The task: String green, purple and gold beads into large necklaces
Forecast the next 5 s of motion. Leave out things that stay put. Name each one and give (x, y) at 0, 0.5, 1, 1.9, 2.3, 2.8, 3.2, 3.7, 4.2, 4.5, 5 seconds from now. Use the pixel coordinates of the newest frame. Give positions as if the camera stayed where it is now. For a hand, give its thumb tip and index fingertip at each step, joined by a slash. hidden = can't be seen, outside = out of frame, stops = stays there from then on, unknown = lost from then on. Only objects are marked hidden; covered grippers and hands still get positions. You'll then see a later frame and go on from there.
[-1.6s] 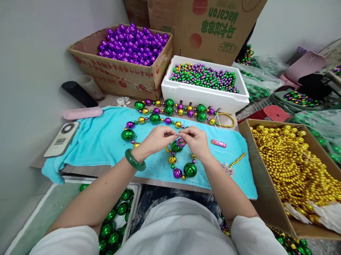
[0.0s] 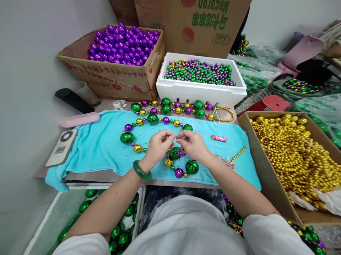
left hand: (176, 136)/(174, 140) (173, 144)/(178, 144) (177, 142)/(178, 144) (179, 138)/(173, 140) (175, 133)/(173, 135) (175, 136)/(172, 139) (171, 134)/(169, 136) (164, 128)/(161, 131) (167, 128)/(163, 131) (172, 136)/(168, 139) (171, 143)/(168, 146)
right hand: (176, 140)/(175, 141) (182, 147)/(182, 149) (180, 142)/(179, 145) (179, 139)/(178, 140) (177, 146)/(176, 146) (174, 139)/(169, 138) (172, 137)/(174, 138) (187, 124)/(190, 127) (191, 123)/(197, 125) (194, 124)/(200, 126) (182, 134)/(187, 135)

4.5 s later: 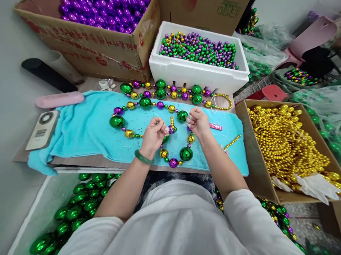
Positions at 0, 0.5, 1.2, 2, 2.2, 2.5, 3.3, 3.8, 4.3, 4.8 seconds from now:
left hand: (166, 121)/(161, 124) (165, 129)/(161, 131) (177, 126)/(176, 129) (173, 126)/(170, 130) (170, 128)/(168, 130) (169, 128)/(167, 131) (174, 133)/(172, 136) (175, 127)/(174, 130) (177, 132)/(175, 134) (179, 138)/(176, 139)
right hand: (190, 109)/(197, 112) (177, 120)/(183, 121) (182, 110)/(188, 110) (177, 114)/(184, 113) (176, 112)/(183, 111) (178, 113)/(185, 112) (180, 115)/(186, 115) (178, 118)/(183, 117) (178, 115)/(184, 115) (171, 117)/(178, 118)

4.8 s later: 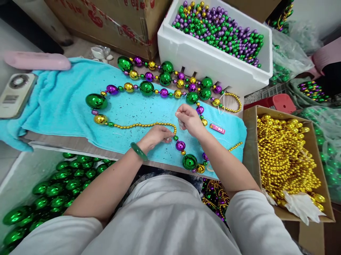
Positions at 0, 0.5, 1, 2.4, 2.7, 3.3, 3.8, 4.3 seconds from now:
right hand: (172, 112)/(180, 114) (178, 113)/(185, 114) (157, 154)/(153, 155) (157, 164)/(157, 162) (188, 128)/(186, 126) (176, 137)/(175, 137) (182, 130)/(183, 132) (187, 127)/(192, 129)

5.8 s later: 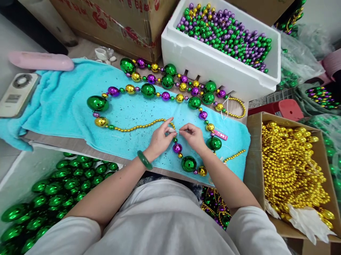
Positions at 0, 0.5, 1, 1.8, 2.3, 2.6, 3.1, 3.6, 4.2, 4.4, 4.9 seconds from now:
left hand: (176, 133)/(174, 117) (174, 134)/(180, 125) (176, 136)/(179, 134) (153, 136)/(155, 139) (166, 125)/(165, 128) (168, 126)/(165, 129) (175, 130)/(174, 123) (176, 132)/(177, 113) (175, 134)/(182, 127) (175, 132)/(181, 129) (177, 136)/(181, 133)
right hand: (179, 131)/(180, 132) (180, 134)/(176, 137) (177, 134)/(177, 135) (199, 137)/(196, 137) (191, 128)/(191, 129) (188, 128)/(191, 128) (186, 129)/(188, 124) (178, 134)/(176, 137) (182, 133)/(178, 134) (181, 135)/(178, 137) (179, 135)/(179, 136)

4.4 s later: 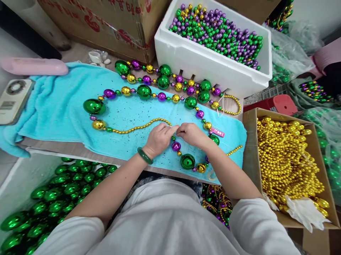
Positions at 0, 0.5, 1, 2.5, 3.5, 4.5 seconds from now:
large green, purple and gold bead necklace: (162, 97) (162, 97) (162, 97) (189, 110) (180, 107) (175, 104)
small scissors with wrapped handles: (212, 176) (212, 176) (212, 176) (212, 176) (256, 174) (206, 157)
left hand: (173, 132)/(179, 128) (175, 135)/(179, 133) (161, 133)/(162, 136) (197, 150)/(194, 148) (187, 144)/(183, 141) (199, 143)/(192, 144)
right hand: (179, 134)/(176, 137) (176, 135)/(177, 135) (194, 123)/(195, 125) (231, 140)/(226, 138) (256, 167)/(252, 166) (195, 151)/(193, 144)

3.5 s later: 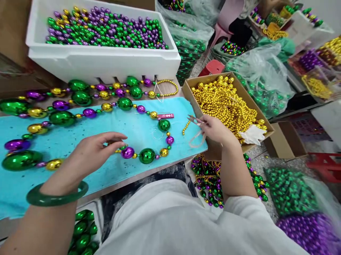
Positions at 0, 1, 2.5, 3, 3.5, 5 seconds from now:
large green, purple and gold bead necklace: (90, 113) (71, 113) (75, 111) (76, 110) (75, 109) (81, 110)
small scissors with wrapped handles: (198, 130) (144, 142) (143, 146) (142, 146) (141, 137) (179, 134)
left hand: (126, 142)/(125, 141) (127, 135)/(128, 139) (129, 134)/(130, 138) (129, 134)/(130, 138) (131, 134)/(132, 139) (127, 142)/(131, 140)
right hand: (199, 125)/(197, 126) (133, 143)/(136, 139) (137, 143)/(137, 142) (136, 144)/(136, 142) (133, 136)/(136, 129) (167, 116)/(165, 115)

